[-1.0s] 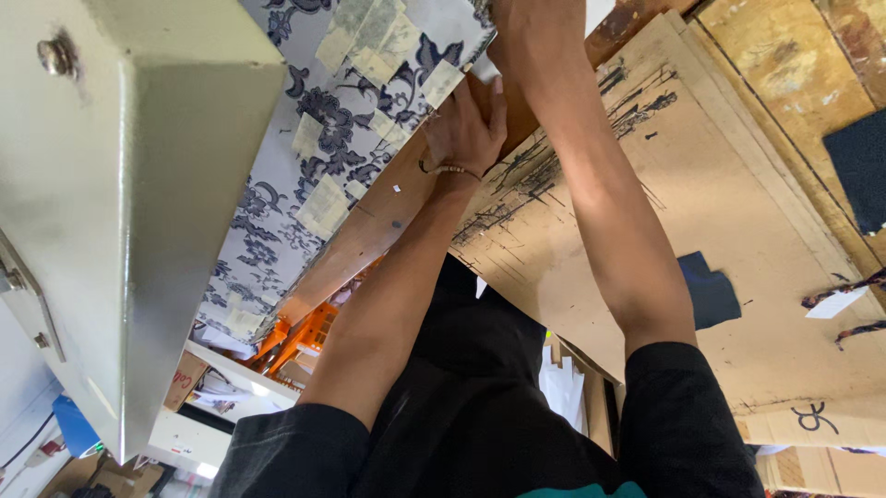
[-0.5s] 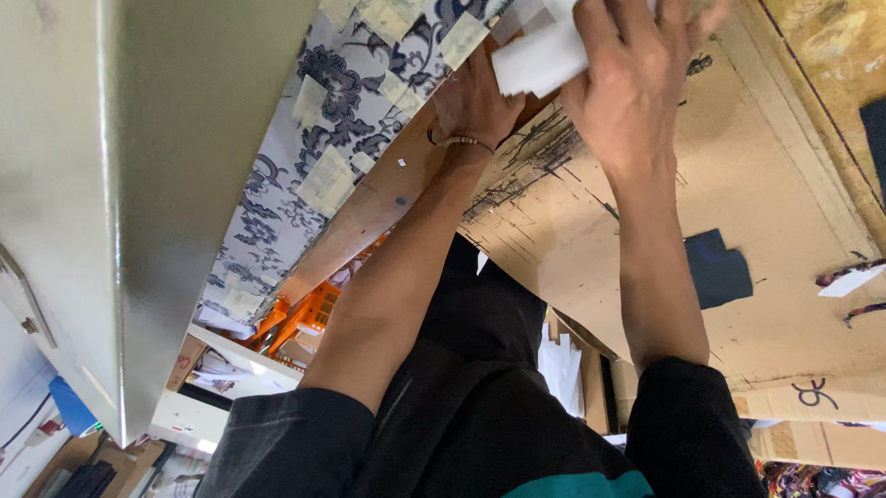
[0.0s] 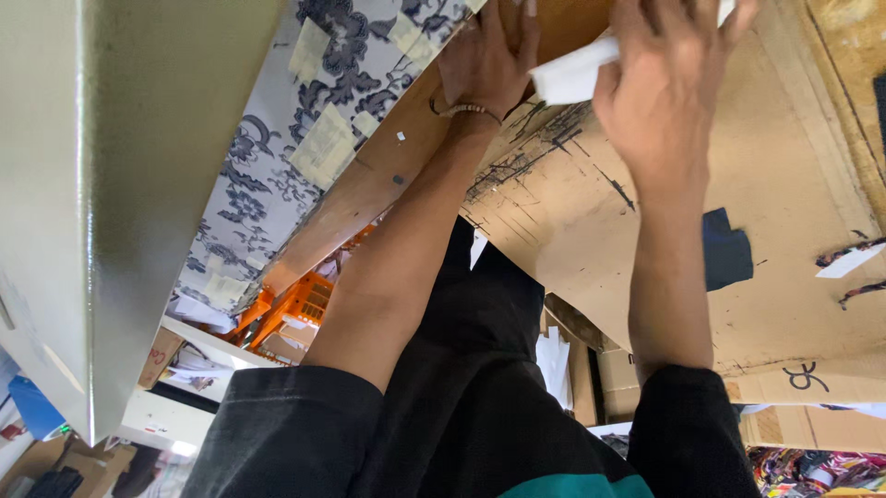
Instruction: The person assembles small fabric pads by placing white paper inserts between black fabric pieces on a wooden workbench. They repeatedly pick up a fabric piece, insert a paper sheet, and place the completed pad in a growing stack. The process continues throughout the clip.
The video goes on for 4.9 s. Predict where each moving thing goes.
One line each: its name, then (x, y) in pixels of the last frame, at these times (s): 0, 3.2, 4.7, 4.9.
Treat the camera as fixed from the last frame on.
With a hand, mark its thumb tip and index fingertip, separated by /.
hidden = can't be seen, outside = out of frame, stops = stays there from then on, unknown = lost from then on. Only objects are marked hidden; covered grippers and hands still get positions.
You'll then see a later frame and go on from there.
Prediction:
stack of white paper sheets: (579, 72) (428, 79) (425, 96) (425, 96)
black fabric piece: (724, 250) (724, 250) (698, 244) (710, 256)
left hand: (537, 11)/outside (420, 215)/(408, 196) unknown
right hand: (638, 63)/(626, 11) (455, 88)/(427, 28) (704, 261)/(709, 257) (726, 278)/(732, 274)

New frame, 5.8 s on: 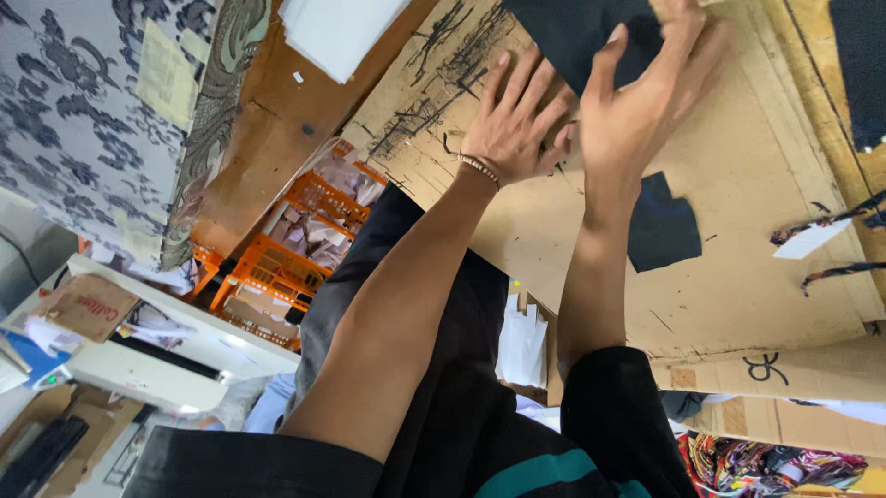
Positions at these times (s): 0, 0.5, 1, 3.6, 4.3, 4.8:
black fabric piece: (581, 33) (611, 31) (650, 40) (662, 26) stops
white paper insert: hidden hidden hidden hidden (602, 44) (645, 44)
left hand: (565, 131)/(565, 90) (566, 126)/(583, 69) (564, 126)/(588, 63) (573, 124)/(578, 74) (572, 125)/(581, 67) (569, 125)/(590, 59)
right hand: (614, 39)/outside (651, 36)/(671, 20) (686, 40)/(725, 13) unknown

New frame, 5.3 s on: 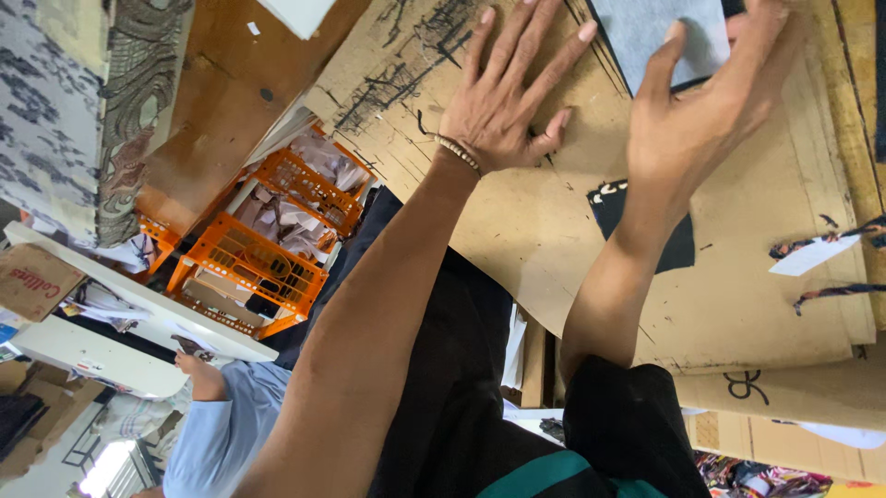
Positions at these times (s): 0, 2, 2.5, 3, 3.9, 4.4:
black fabric piece: hidden (718, 299) (653, 295) (637, 316) (607, 304) (685, 358)
right hand: (683, 52)/outside (694, 293)/(715, 284) (628, 243)/(629, 243) (642, 232)/(641, 232) (666, 226)/(668, 228) (769, 315)/(767, 320)

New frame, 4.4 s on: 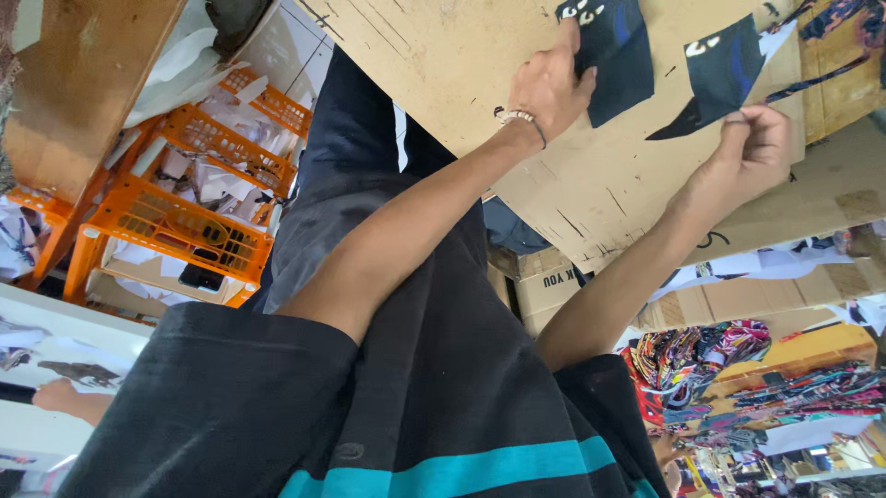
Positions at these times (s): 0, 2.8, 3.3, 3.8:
black fabric piece: (720, 76) outside hidden hidden
black fabric piece: (616, 55) (613, 30) stops
right hand: (735, 116)/(735, 121) outside unknown

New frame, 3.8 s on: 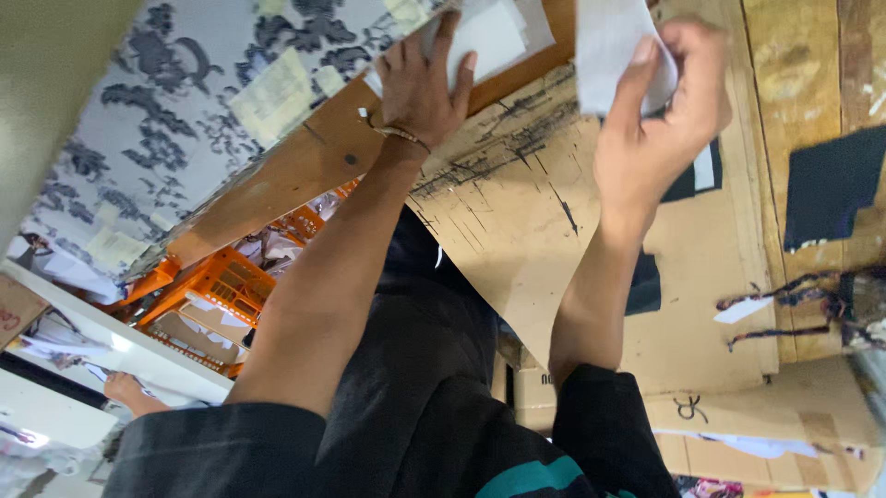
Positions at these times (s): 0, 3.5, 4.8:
white paper insert: (616, 53) (670, 143) (670, 143)
black fabric piece: (645, 284) (643, 161) (623, 115)
left hand: (469, 61)/(453, 11) (438, 63)/(414, 28) (461, 53)/(439, 4)
right hand: (647, 49)/(660, 49) (587, 165)/(592, 159) unknown

